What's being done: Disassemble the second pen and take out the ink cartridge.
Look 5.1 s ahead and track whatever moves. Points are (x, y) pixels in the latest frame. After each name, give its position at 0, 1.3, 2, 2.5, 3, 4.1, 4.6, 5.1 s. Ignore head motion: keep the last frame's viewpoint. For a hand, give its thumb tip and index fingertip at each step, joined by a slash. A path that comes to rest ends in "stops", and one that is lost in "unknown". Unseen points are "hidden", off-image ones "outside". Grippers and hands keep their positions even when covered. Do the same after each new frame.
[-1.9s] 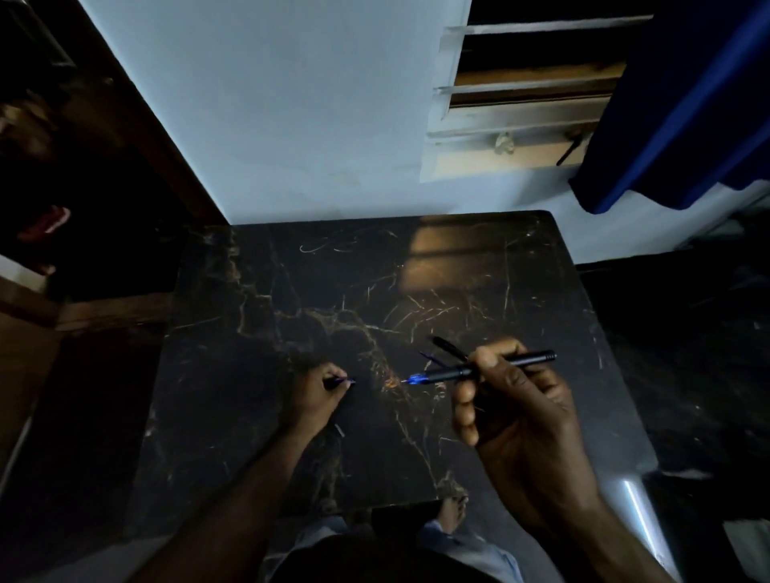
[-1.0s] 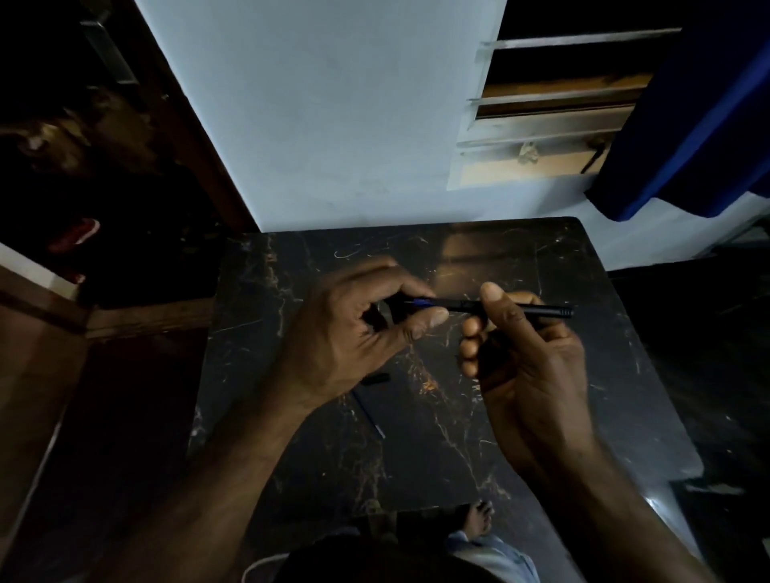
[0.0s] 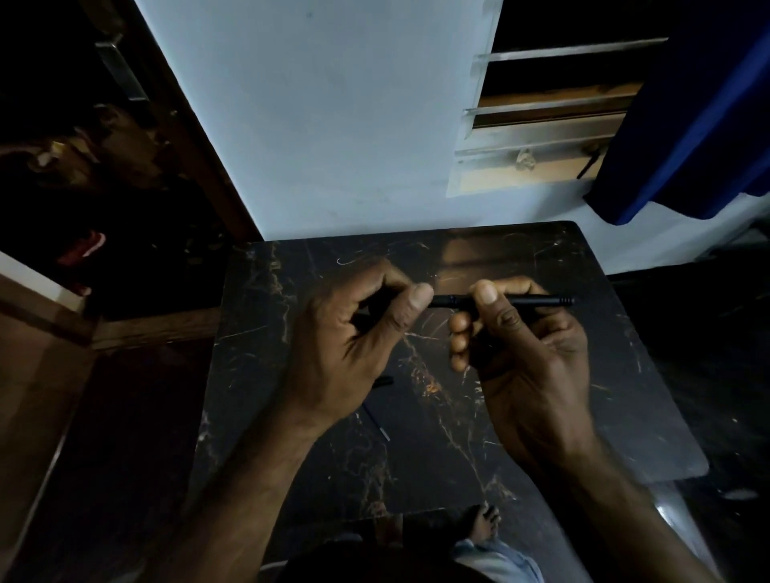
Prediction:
black pen barrel: (520, 301) (506, 267) (546, 248) (577, 254) (594, 277) (597, 311) (603, 312) (606, 312)
black pen grip section with blue tip: (436, 301) (420, 280) (473, 256) (360, 312) (383, 401) (386, 405) (378, 396) (383, 397)
blue ink cartridge: hidden hidden hidden (517, 261) (533, 286) (532, 319) (536, 319) (538, 320)
left hand: (416, 284)/(406, 314) (402, 248)/(411, 290) (473, 259)/(466, 253) (357, 311)/(361, 308) (386, 406)/(386, 400) (394, 404)/(388, 397) (384, 402)/(373, 397) (390, 406)/(378, 398)
right hand: (484, 292)/(472, 301) (475, 259)/(466, 270) (525, 241)/(490, 252) (535, 255)/(543, 255) (556, 280)/(557, 280) (559, 312)/(556, 312) (565, 311)/(558, 314) (565, 311)/(563, 314)

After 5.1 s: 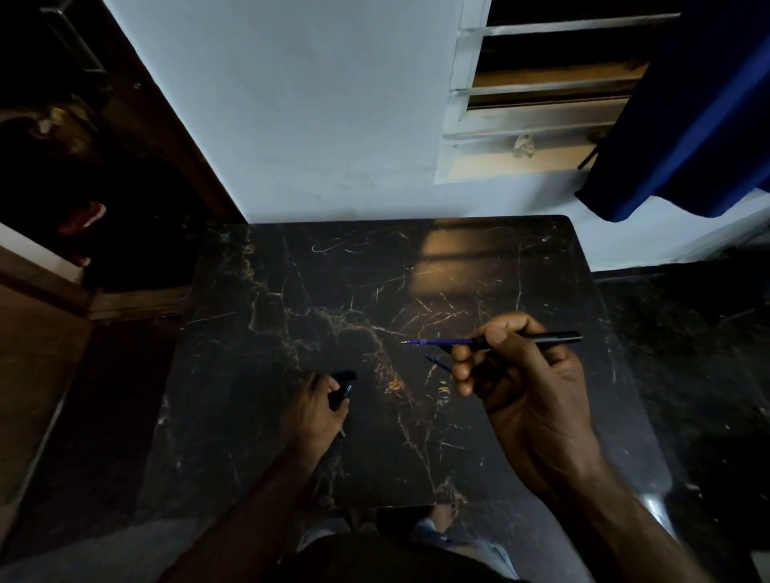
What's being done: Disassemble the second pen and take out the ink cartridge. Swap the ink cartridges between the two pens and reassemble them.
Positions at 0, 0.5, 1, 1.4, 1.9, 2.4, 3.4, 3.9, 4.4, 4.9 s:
black pen barrel: (528, 340) (527, 339) (524, 334) (522, 336) (502, 326) (486, 314) (501, 353) (508, 353) (531, 353) (534, 351)
black pen grip section with blue tip: (342, 393) (316, 379) (322, 380) stops
blue ink cartridge: (457, 343) (458, 342) (454, 336) (453, 337) (431, 325) (390, 299) (287, 418) (289, 422) (290, 426) (292, 430)
blue ink cartridge: (333, 416) (333, 416) (333, 416) (333, 416) (333, 416) (333, 416) (333, 416) (331, 414) (328, 418) (307, 367)
left hand: (348, 402)/(337, 393) (320, 378)/(312, 381) (331, 378)/(323, 391) (322, 394)/(311, 394) (390, 333)/(391, 307) (355, 298)/(359, 288) (281, 390)/(263, 389) (338, 394)/(320, 416) (335, 412)/(320, 415) (299, 366)/(306, 367)
right hand: (488, 334)/(482, 339) (486, 334)/(483, 338) (484, 329)/(476, 333) (484, 331)/(477, 336) (464, 319)/(457, 327) (450, 307)/(437, 308) (467, 348)/(458, 354) (474, 345)/(463, 353) (498, 346)/(488, 355) (501, 341)/(488, 351)

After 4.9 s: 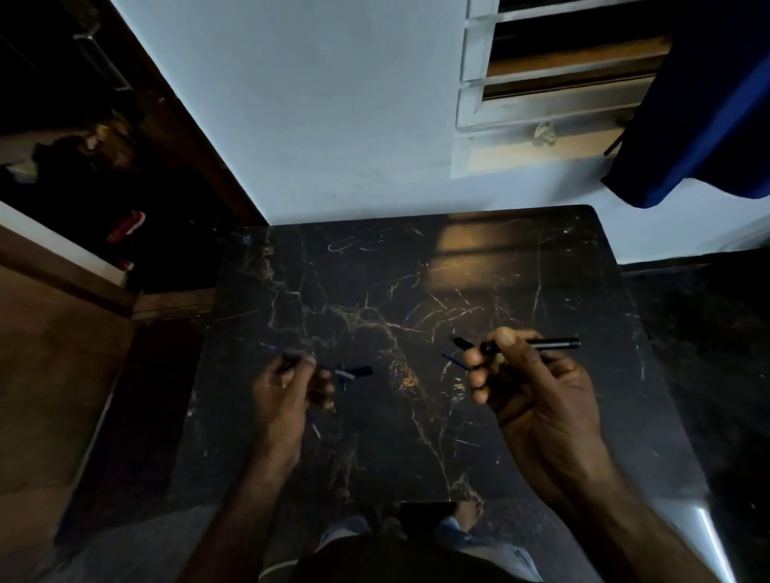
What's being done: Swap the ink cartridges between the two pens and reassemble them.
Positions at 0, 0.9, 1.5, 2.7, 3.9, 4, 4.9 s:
black pen barrel: (531, 345) (470, 345) (395, 362) (370, 368) (388, 377) (376, 377) (383, 402)
black pen grip section with blue tip: (342, 380) hidden hidden (331, 378) (268, 330) (258, 325) (263, 337)
blue ink cartridge: (309, 362) (175, 353) (155, 384) (212, 355) (228, 367) (197, 374) (183, 416)
left hand: (309, 362)/(314, 363) (311, 312)/(313, 314) (247, 316)/(331, 324) (338, 381)/(328, 379) (237, 340)/(254, 325) (220, 333)/(239, 317) (237, 352)/(246, 339)
right hand: (497, 335)/(484, 345) (445, 338)/(413, 322) (368, 357)/(362, 350) (353, 364)/(346, 360) (367, 374)/(363, 365) (348, 369)/(352, 365) (350, 390)/(358, 386)

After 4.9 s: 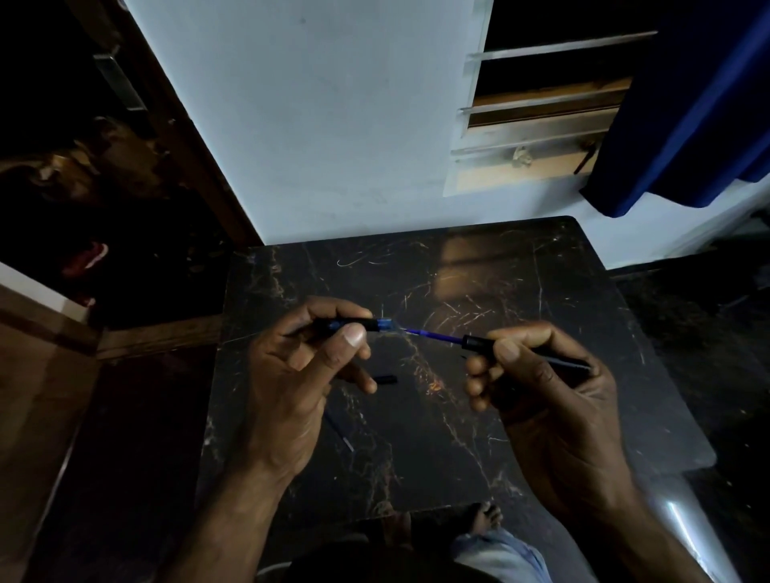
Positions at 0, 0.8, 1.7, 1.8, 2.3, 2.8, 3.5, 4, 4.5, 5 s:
black pen barrel: (527, 356) (495, 350) (493, 355) (501, 353) (524, 353) (520, 354) (491, 335) (486, 334) (494, 345) (552, 358)
black pen grip section with blue tip: (355, 326) (392, 340) (397, 334) (407, 333) (426, 335) (422, 341) (400, 324) (394, 323) (401, 344) (456, 332)
left hand: (356, 332)/(365, 319) (396, 343)/(405, 336) (404, 333)/(413, 318) (409, 343)/(408, 305) (432, 349)/(433, 334) (413, 345)/(414, 304) (391, 310)/(411, 328) (389, 318)/(403, 344) (406, 337)/(412, 339) (394, 383)/(393, 357)
right hand: (498, 347)/(488, 350) (464, 348)/(456, 334) (470, 343)/(460, 359) (478, 340)/(468, 360) (499, 346)/(486, 352) (493, 343)/(486, 361) (459, 331)/(458, 328) (454, 334)/(449, 321) (465, 330)/(470, 351) (524, 358)/(513, 345)

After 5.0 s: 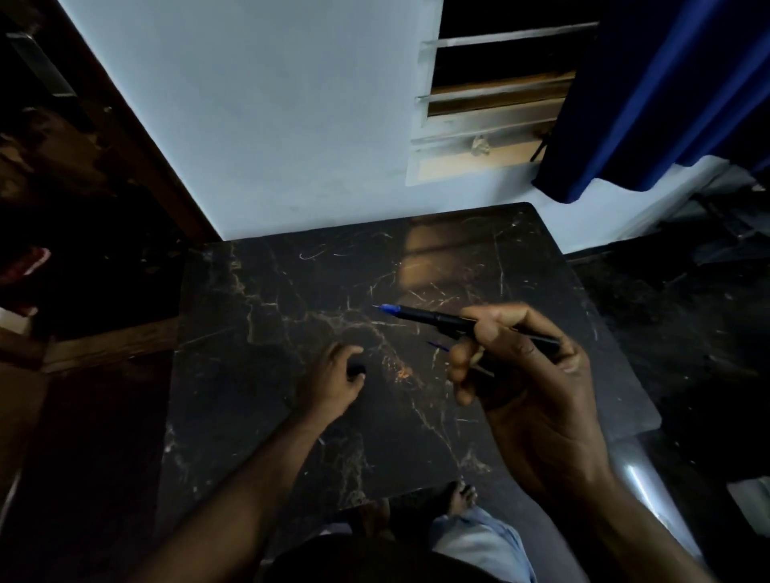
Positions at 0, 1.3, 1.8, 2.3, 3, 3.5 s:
black pen barrel: (499, 333) hidden hidden hidden (335, 404) (331, 407)
black pen cap: (355, 369) hidden hidden hidden (317, 368) (313, 370)

